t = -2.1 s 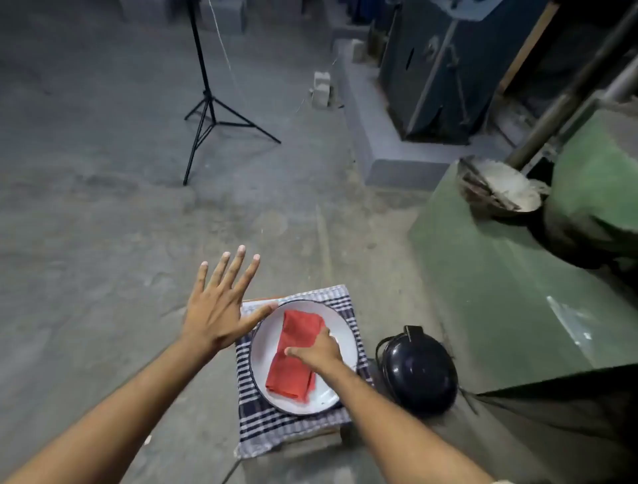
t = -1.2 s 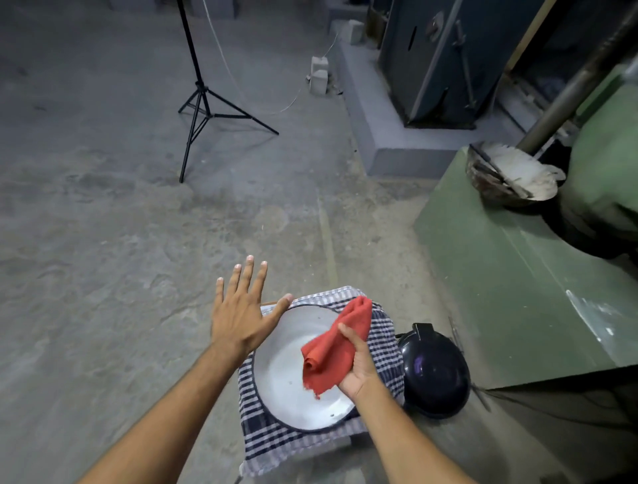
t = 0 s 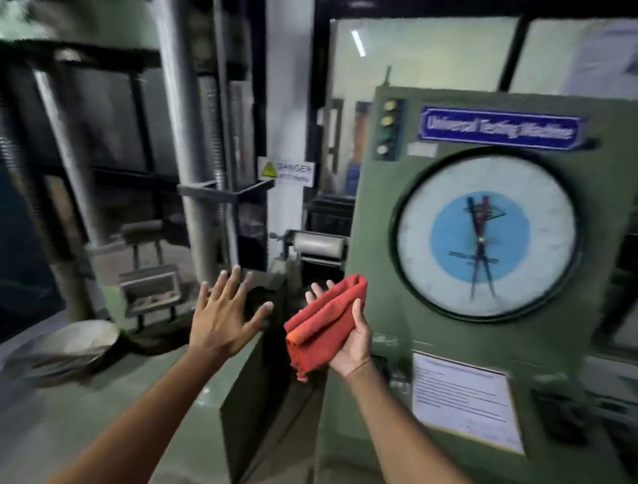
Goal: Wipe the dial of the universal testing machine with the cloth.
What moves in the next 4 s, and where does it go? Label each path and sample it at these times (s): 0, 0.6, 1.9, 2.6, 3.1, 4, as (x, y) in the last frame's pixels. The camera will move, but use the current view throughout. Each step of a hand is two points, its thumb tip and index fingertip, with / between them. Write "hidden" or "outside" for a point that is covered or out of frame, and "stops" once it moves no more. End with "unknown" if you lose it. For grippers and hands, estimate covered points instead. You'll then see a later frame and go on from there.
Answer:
red cloth: (325, 325) (505, 253) (512, 191) (516, 207) (509, 197) (474, 193)
left hand: (282, 301)/(261, 268) (460, 245)/(437, 214) (441, 203)/(433, 175) (446, 202)/(437, 173) (448, 204)/(437, 173) (430, 214)/(420, 185)
right hand: (358, 291)/(335, 282) (534, 223)/(498, 232) (486, 183)/(507, 165) (489, 199)/(502, 176) (483, 194)/(500, 172) (451, 201)/(454, 177)

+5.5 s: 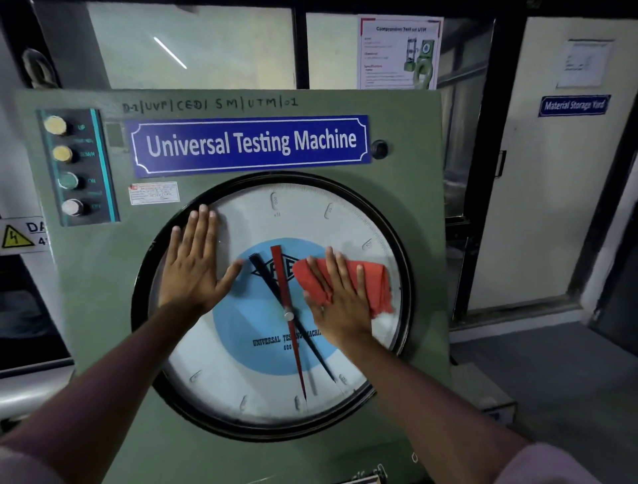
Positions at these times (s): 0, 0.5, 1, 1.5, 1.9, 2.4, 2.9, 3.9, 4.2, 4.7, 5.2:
red cloth: (344, 285) (369, 279) (372, 276) (365, 257) (269, 225) (302, 230) (315, 228) (286, 222) (260, 225) (368, 271) (369, 276)
left hand: (237, 256)/(206, 212) (256, 246)/(231, 198) (254, 248)/(231, 200) (228, 247)/(204, 203) (182, 244)/(148, 211) (189, 263)/(152, 223) (201, 303)/(175, 265) (211, 292)/(168, 256) (213, 292)/(169, 255) (233, 264)/(197, 220) (233, 264)/(196, 220)
right hand: (310, 290)/(317, 255) (334, 270)/(361, 247) (335, 263)/(365, 241) (328, 229)/(363, 216) (224, 237)/(236, 198) (262, 227)/(280, 193) (275, 227)/(287, 191) (239, 231)/(245, 193) (231, 245)/(221, 209) (336, 266)/(366, 247) (337, 260)/(371, 246)

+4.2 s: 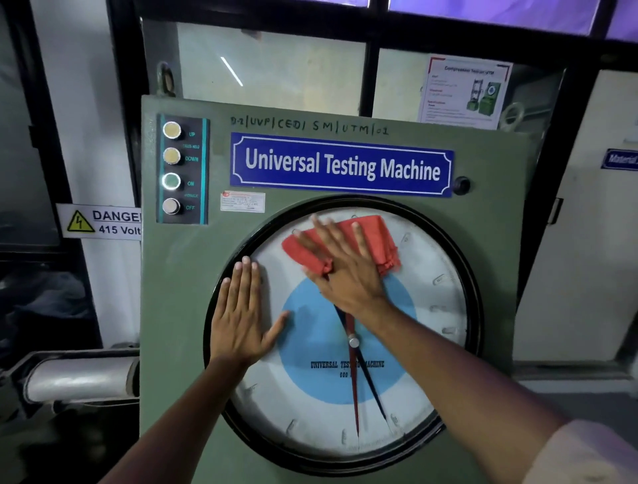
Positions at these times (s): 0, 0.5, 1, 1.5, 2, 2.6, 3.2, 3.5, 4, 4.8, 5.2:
red cloth: (341, 247) (439, 308) (441, 314) (407, 217) (336, 206) (471, 289) (391, 218) (396, 228) (458, 329) (394, 243) (265, 279)
left hand: (283, 307)/(247, 264) (308, 282)/(281, 234) (307, 282)/(280, 233) (306, 280)/(278, 234) (307, 278)/(279, 234) (307, 281)/(279, 234) (308, 281)/(278, 234) (307, 283)/(271, 236) (303, 287)/(269, 241) (306, 268)/(273, 218) (183, 307)/(125, 232)
right hand: (308, 263)/(306, 227) (407, 298)/(438, 283) (409, 292)/(444, 283) (367, 193)/(392, 176) (295, 213)/(299, 179) (451, 270)/(457, 274) (351, 204)/(371, 173) (366, 232)/(380, 199) (427, 307)/(459, 296) (386, 231)/(396, 209) (259, 250)/(261, 201)

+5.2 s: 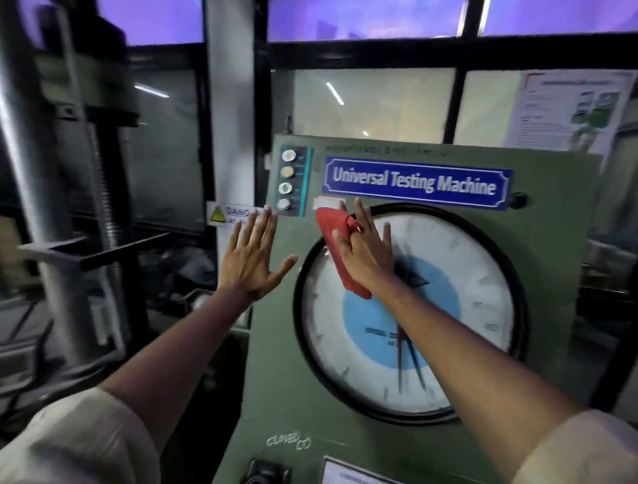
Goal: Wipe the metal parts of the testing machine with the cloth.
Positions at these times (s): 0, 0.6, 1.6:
red cloth: (340, 250) outside outside
left hand: (294, 255)/(270, 213) outside outside
right hand: (338, 230)/(343, 201) outside outside

